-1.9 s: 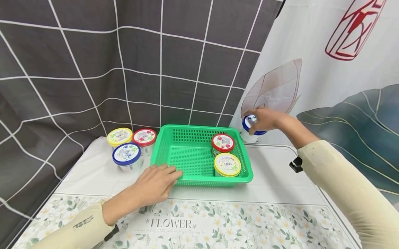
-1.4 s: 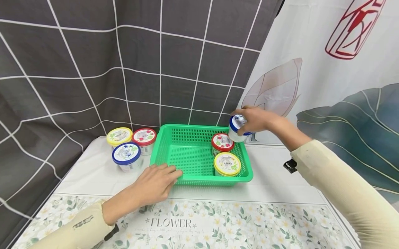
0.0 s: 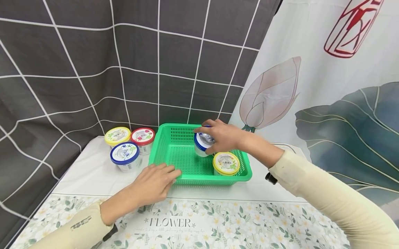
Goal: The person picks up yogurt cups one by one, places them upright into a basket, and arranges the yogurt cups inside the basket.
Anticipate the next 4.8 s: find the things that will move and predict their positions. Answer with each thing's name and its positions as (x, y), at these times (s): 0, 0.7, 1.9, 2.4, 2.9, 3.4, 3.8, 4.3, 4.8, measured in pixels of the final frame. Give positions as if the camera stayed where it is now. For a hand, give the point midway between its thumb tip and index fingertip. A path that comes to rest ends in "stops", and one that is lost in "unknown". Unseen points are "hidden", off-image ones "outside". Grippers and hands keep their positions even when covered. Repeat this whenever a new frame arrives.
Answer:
blue-lidded yogurt cup: (204, 143) (197, 158) (196, 164) stops
left hand: (178, 180) (178, 180) (178, 181) (180, 177) (171, 160) (148, 144) (139, 146) (138, 150) (137, 150)
right hand: (202, 143) (194, 158) (194, 165) (194, 163) (204, 152) (219, 156) (230, 171) (235, 181) (233, 180)

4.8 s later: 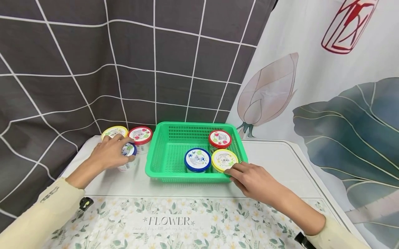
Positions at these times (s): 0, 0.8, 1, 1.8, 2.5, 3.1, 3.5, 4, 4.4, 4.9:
blue-lidded yogurt cup: (127, 153) (123, 156) (121, 158) (121, 160) (124, 148) (134, 135) (143, 134) (161, 143) (167, 148) (169, 154)
left hand: (134, 149) (133, 152) (132, 154) (129, 159) (131, 145) (140, 134) (152, 133) (171, 144) (177, 149) (180, 155)

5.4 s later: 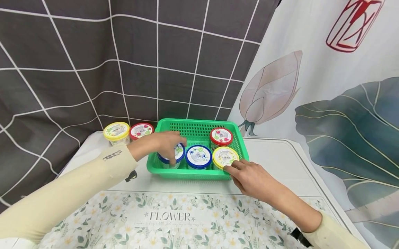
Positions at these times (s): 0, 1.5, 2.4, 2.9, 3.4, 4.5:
left hand: (183, 156) (186, 157) (172, 140) (157, 131) (139, 129) (125, 131)

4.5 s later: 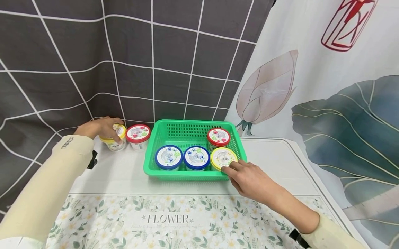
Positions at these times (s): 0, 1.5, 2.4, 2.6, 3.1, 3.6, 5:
yellow-lidded yogurt cup: (114, 137) (113, 131) (114, 122) (116, 119) (128, 119) (144, 119) (181, 130)
left hand: (121, 133) (120, 128) (125, 119) (127, 117) (139, 116) (154, 116) (192, 129)

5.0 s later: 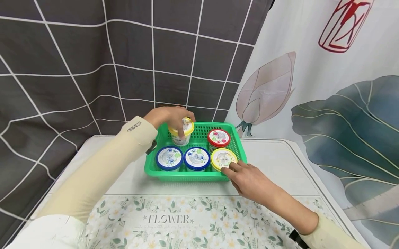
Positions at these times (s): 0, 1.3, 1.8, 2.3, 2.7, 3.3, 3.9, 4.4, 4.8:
yellow-lidded yogurt cup: (181, 131) (196, 139) stops
left hand: (192, 130) (207, 138) (207, 139) (207, 138) (205, 136) (191, 135) (165, 125) (144, 135) (146, 133)

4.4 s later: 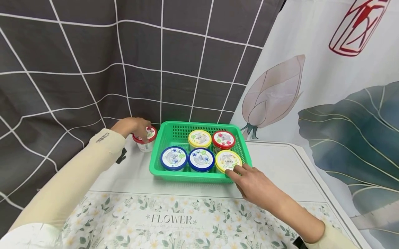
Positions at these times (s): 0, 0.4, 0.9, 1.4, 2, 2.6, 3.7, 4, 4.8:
red-lidded yogurt cup: (145, 138) (145, 138) (145, 137) (144, 137) (141, 131) (143, 120) (169, 120) (172, 126) (174, 135)
left hand: (150, 134) (151, 132) (153, 133) (152, 132) (147, 126) (150, 116) (178, 117) (183, 124) (184, 135)

